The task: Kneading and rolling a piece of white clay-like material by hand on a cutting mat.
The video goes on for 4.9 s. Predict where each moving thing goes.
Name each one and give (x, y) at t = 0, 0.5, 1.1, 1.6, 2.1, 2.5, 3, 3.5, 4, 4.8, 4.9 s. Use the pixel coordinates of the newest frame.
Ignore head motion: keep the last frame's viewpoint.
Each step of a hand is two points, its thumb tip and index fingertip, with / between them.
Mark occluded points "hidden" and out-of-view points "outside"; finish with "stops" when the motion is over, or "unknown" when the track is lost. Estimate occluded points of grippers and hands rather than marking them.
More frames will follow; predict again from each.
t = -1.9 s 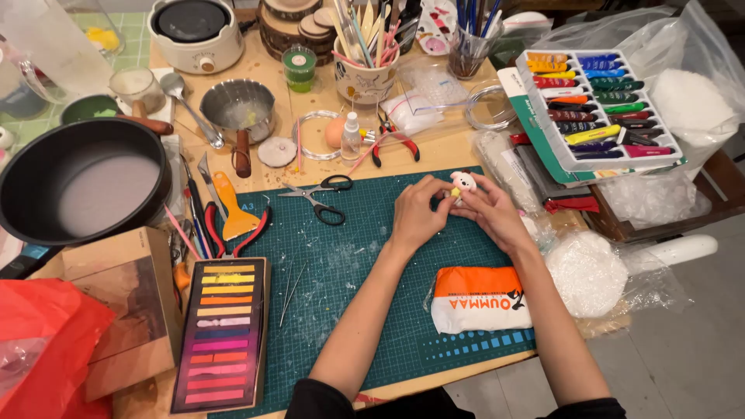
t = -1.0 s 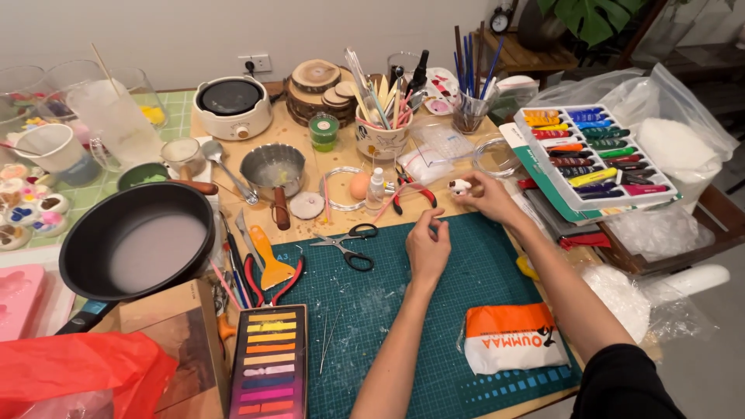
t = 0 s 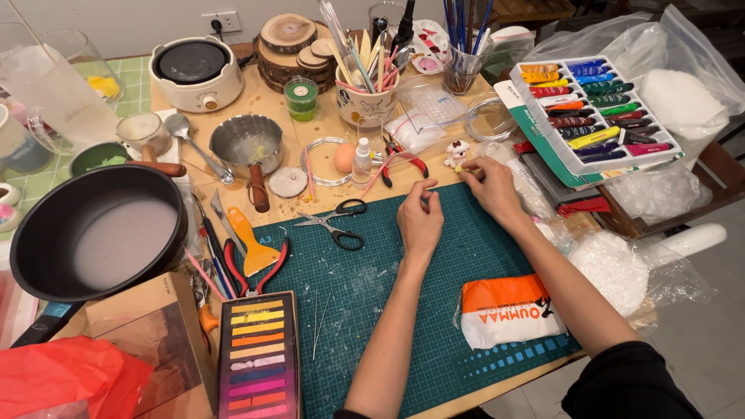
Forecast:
left hand: (436, 194)/(433, 182) (436, 194)/(434, 183) (435, 195)/(435, 185) (434, 196)/(435, 189) (461, 170)/(454, 163) (463, 166)/(452, 154) (460, 169)/(452, 162) stops
right hand: (462, 174)/(465, 166) (465, 178)/(465, 169) (460, 171)/(462, 161) (457, 168)/(462, 163) (467, 164)/(479, 132) (475, 157)/(471, 139) stops

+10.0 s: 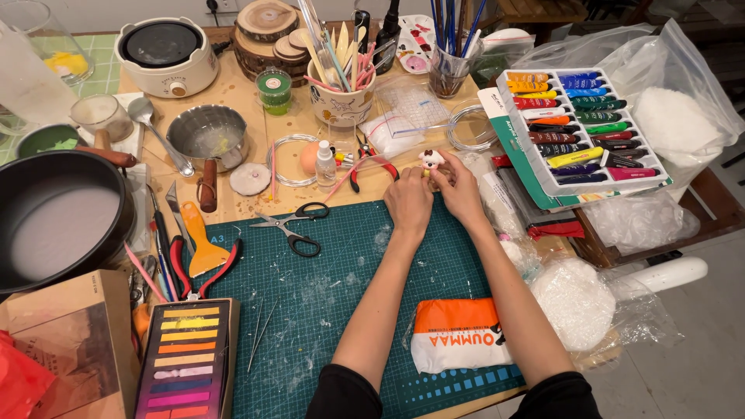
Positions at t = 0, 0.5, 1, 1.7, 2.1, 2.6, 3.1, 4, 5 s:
small yellow clay piece: (426, 172) (426, 172) (421, 170) (422, 171) (412, 177) stops
brown cardboard box lid: (74, 341) (74, 341) (74, 341) (74, 341) (74, 341) (74, 341) (74, 341) (88, 330) (195, 344)
left hand: (427, 177)/(421, 172) (427, 176)/(420, 170) (426, 177)/(415, 177) (425, 175)/(416, 179) (400, 176)/(399, 178) outside outside outside outside/(81, 409)
right hand: (432, 171)/(438, 148) (433, 168)/(434, 152) (443, 162)/(442, 154) (447, 159)/(443, 153) (460, 168)/(456, 160) (482, 215)/(470, 220) (416, 309)/(412, 299) (381, 306)/(378, 293) (207, 313)/(199, 310)

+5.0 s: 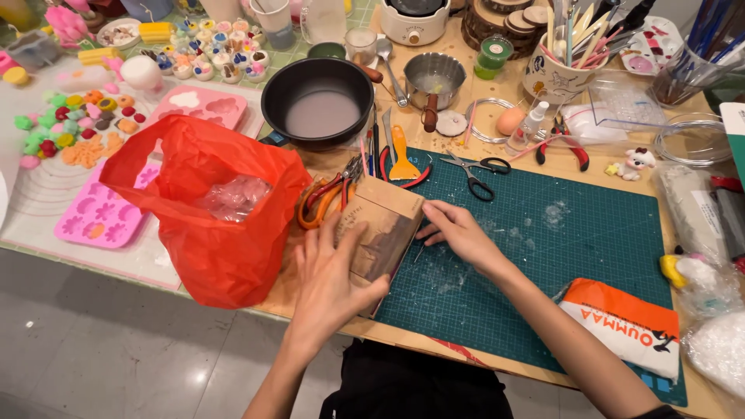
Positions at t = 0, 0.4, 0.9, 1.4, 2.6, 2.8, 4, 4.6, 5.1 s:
brown cardboard box lid: (375, 239) (380, 237) (378, 244) (378, 246) (315, 223) (295, 213) (292, 185) stops
red plastic bag: (215, 209) (215, 209) (215, 209) (215, 209) (215, 209) (215, 209) (235, 203) (245, 225) (257, 203)
clear plastic packet: (236, 197) (236, 197) (236, 197) (236, 197) (236, 197) (236, 197) (236, 197) (236, 197) (234, 224)
left hand: (383, 285)/(360, 225) (392, 286)/(369, 230) (389, 304)/(370, 241) (390, 301)/(377, 247) (344, 272)/(291, 230) (330, 257)/(273, 217) (264, 250)/(259, 241) (189, 266)/(186, 253) (225, 205)/(222, 185)
right hand: (427, 208)/(412, 207) (422, 206)/(411, 215) (417, 208)/(411, 213) (416, 213)/(412, 218) (329, 245)/(341, 206) (328, 217)/(325, 212) (280, 233)/(250, 210) (278, 277)/(253, 245) (264, 259)/(258, 221)

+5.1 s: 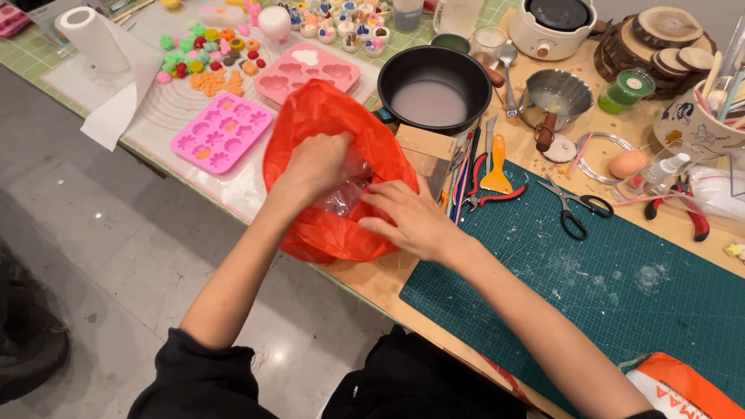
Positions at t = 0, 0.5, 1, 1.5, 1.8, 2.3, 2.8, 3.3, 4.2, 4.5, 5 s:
red plastic bag: (335, 175) (328, 185) (337, 183) (339, 181) (327, 180) (319, 164) (322, 192) (315, 169) (321, 180) stops
clear plastic packet: (347, 186) (348, 180) (352, 175) (353, 180) (350, 167) (350, 167) hidden hidden hidden hidden hidden
white LED tea light: hidden hidden hidden hidden hidden (273, 171) (370, 163) (389, 159) (327, 127) (364, 114) (735, 288)
left hand: (336, 167)/(339, 148) (338, 193)/(348, 190) (347, 185)/(333, 143) (323, 165)/(325, 168) (321, 165)/(316, 158) (266, 178)/(261, 167) (370, 166)/(354, 160) (379, 156)/(364, 144) (319, 128)/(319, 134) (357, 117)/(344, 117) (554, 259)/(561, 224)
right hand: (363, 226)/(365, 191) (372, 216)/(370, 186) (366, 215)/(381, 134) (402, 191)/(438, 136) (385, 216)/(389, 175) (336, 231)/(352, 187) (345, 254)/(346, 222) (341, 257)/(332, 217) (342, 163)/(346, 145) (439, 156)/(431, 139) (717, 297)/(714, 263)

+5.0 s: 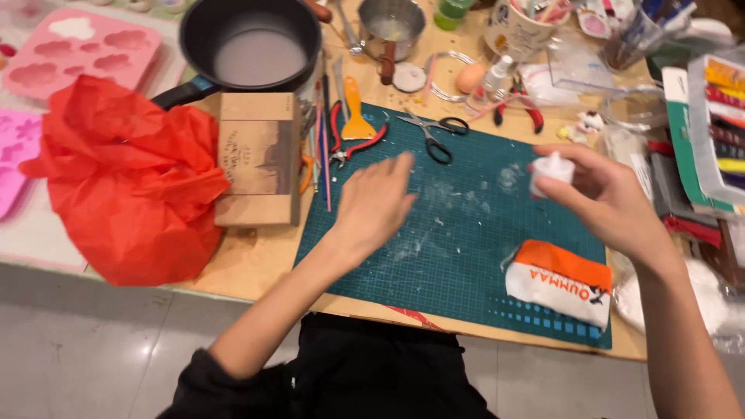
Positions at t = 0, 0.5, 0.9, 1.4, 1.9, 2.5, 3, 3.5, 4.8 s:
white LED tea light: (552, 176) (580, 213) (586, 219) (591, 220) (588, 220) (589, 224) (590, 226) (590, 229) (595, 230)
black-handled scissors: (433, 133) (433, 133) (436, 126) (410, 99) (377, 92) (386, 96) stops
left hand: (411, 199)/(406, 163) (419, 187)/(431, 171) (458, 172)/(470, 154) (441, 144)/(452, 135) (412, 111)/(422, 100) (428, 136)/(434, 121) (443, 131)/(450, 112) (485, 280)/(494, 276) (451, 249)/(469, 242)
right hand: (541, 189)/(534, 158) (577, 215)/(573, 199) (589, 214)/(582, 199) (592, 219)/(587, 202) (590, 219)/(584, 204) (590, 223)/(586, 207) (591, 222)/(587, 206) (591, 226)/(587, 210) (596, 227)/(591, 212)

